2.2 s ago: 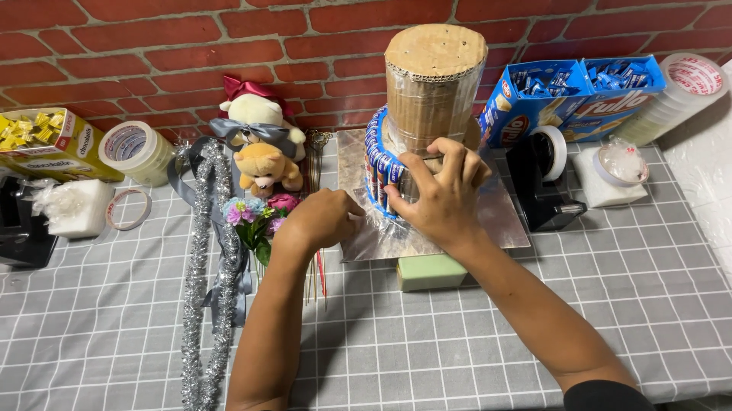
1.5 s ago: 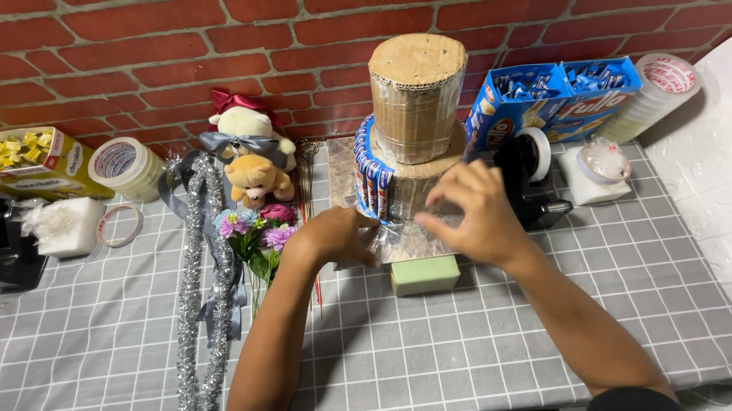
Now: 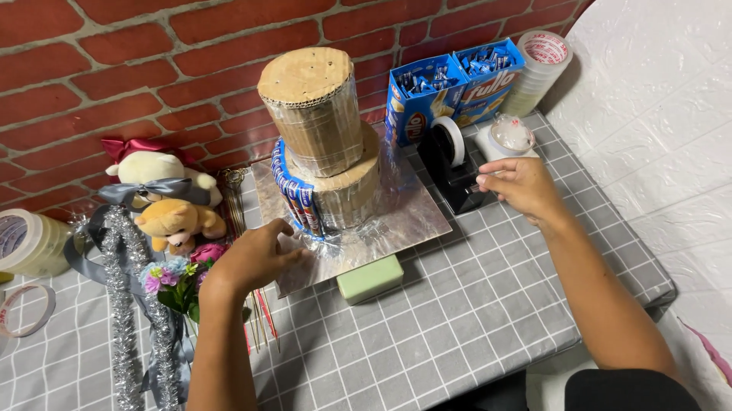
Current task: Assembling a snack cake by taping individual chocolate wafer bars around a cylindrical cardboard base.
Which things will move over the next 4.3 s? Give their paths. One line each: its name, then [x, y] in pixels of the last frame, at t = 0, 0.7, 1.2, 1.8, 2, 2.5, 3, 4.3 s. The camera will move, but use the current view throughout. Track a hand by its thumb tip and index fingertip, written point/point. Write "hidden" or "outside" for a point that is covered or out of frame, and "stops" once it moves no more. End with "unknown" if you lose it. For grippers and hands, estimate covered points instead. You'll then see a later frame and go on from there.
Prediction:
strip of clear tape: hidden [478, 202] [417, 216] [316, 239] [317, 244] [305, 239] [312, 243] hidden
left hand: [303, 255]/[292, 239] [274, 230]/[265, 219] [280, 224]/[284, 228] [307, 242]/[305, 249] [305, 239]/[304, 246] [292, 234]/[292, 244] [306, 240]/[304, 246] [311, 286]/[309, 246]
right hand: [479, 183]/[480, 170] [483, 206]/[481, 201] [367, 241]/[351, 216] [331, 243]/[318, 225] [331, 254]/[319, 223] [319, 233]/[312, 236] [322, 244]/[322, 242] [332, 241]/[326, 238]

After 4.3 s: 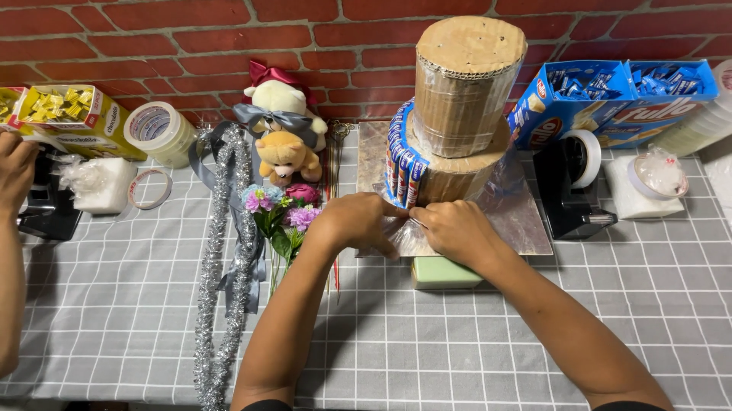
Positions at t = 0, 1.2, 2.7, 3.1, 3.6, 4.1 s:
blue wrapped wafer bar: hidden hidden [593, 73] [563, 143] [476, 198] [467, 198]
left hand: [395, 258]/[401, 219] [402, 195]/[434, 157] [415, 196]/[439, 159] [440, 206]/[451, 185] [472, 241]/[469, 237] [458, 236]/[448, 227]
right hand: [422, 222]/[415, 217] [456, 198]/[458, 182] [632, 56]/[625, 59] [632, 95]/[620, 93] [496, 155]/[487, 153] [479, 177]/[481, 153]

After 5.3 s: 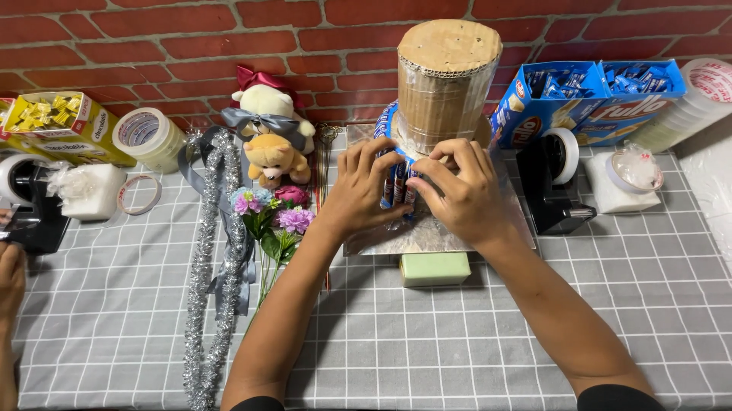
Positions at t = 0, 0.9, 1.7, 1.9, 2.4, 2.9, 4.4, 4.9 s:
strip of clear tape: hidden hidden hidden hidden [581, 226] [568, 224] [416, 168] [417, 166]
left hand: [408, 209]/[403, 160] [405, 209]/[412, 159] [402, 207]/[415, 160] [404, 207]/[415, 159] [406, 207]/[416, 158] [397, 203]/[413, 162] [387, 202]/[411, 160] [399, 204]/[410, 160]
right hand: [409, 174]/[417, 167] [473, 169]/[473, 162] [584, 204]/[579, 200] [586, 199]/[583, 192] [587, 231]/[589, 221] [575, 227]/[571, 218] [414, 175]/[421, 170] [408, 182]/[429, 159]

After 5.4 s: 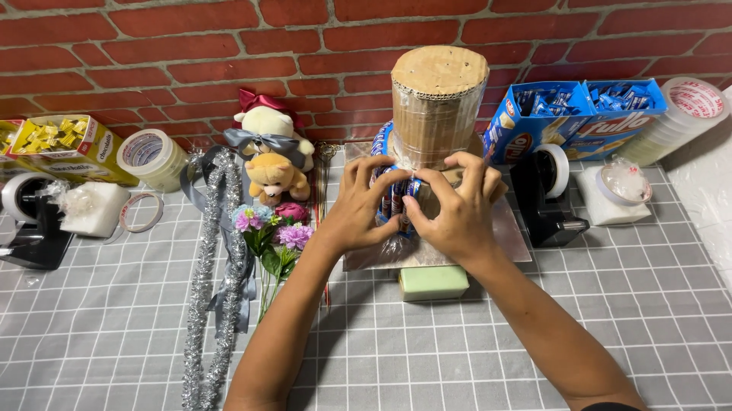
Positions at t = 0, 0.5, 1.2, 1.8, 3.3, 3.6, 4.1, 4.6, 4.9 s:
strip of clear tape: hidden hidden hidden [581, 234] [411, 230] [409, 232] [401, 227] [404, 236] [403, 238]
left hand: [398, 220]/[409, 174] [404, 224]/[411, 171] [409, 226]/[413, 171] [404, 227]/[410, 169] [403, 224]/[400, 234] [402, 224]/[398, 230] [389, 220]/[387, 228] [396, 233]/[391, 239] [397, 232]/[391, 237]
right hand: [407, 198]/[421, 181] [530, 196]/[538, 179] [578, 209]/[573, 204] [582, 240]/[591, 231] [421, 235]/[418, 211] [422, 237]/[419, 217] [414, 231]/[408, 227] [413, 239]/[413, 239] [412, 238]/[414, 241]

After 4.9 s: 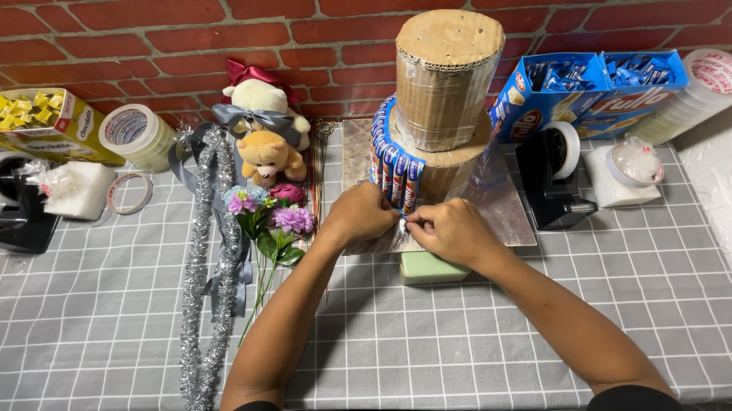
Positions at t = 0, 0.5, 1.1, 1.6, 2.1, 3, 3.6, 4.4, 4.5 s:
left hand: [396, 215]/[390, 221] [399, 213]/[391, 221] [397, 211]/[385, 217] [398, 211]/[382, 217] [404, 223]/[384, 230] [406, 222]/[386, 228] [405, 222]/[377, 229] [400, 221]/[377, 235] [392, 216]/[376, 228]
right hand: [412, 222]/[414, 225] [412, 218]/[412, 220] [414, 216]/[413, 217] [439, 229]/[424, 226] [452, 218]/[434, 214] [485, 202]/[479, 201] [646, 153]/[647, 152] [644, 146]/[657, 137] [658, 127]/[660, 125]

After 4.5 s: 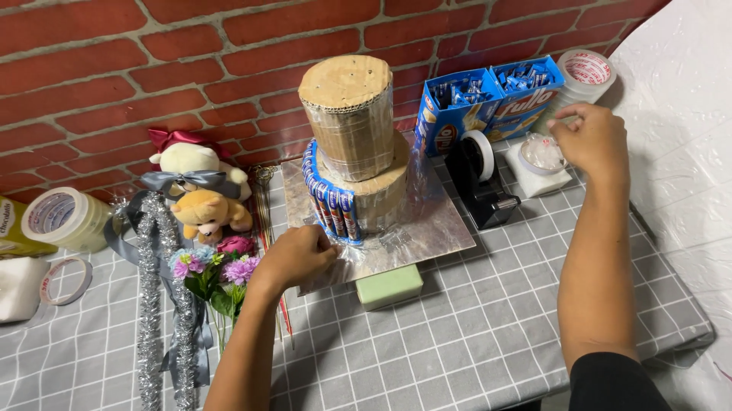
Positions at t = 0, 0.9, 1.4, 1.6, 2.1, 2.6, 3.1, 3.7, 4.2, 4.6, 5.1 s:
blue wrapped wafer bar: hidden hidden [440, 83] [444, 75] [451, 90] [385, 216] [375, 215] [376, 213] [360, 221] stops
left hand: [338, 248]/[325, 263] [318, 217]/[327, 199] [330, 223]/[337, 197] [329, 220]/[338, 195] [330, 218]/[330, 203] [396, 242]/[387, 206] [378, 231]/[378, 216] [377, 234]/[377, 221] [345, 227]/[325, 190] [362, 235]/[342, 189] [360, 234]/[343, 188]
right hand: [552, 122]/[554, 120] [438, 92]/[441, 93] [448, 74]/[445, 69] [459, 57]/[456, 48] [477, 47]/[471, 45] [392, 186]/[379, 185] [375, 219]/[362, 175] [374, 195]/[364, 167] [356, 199]/[350, 196] [351, 202]/[349, 201] [353, 200]/[356, 196]

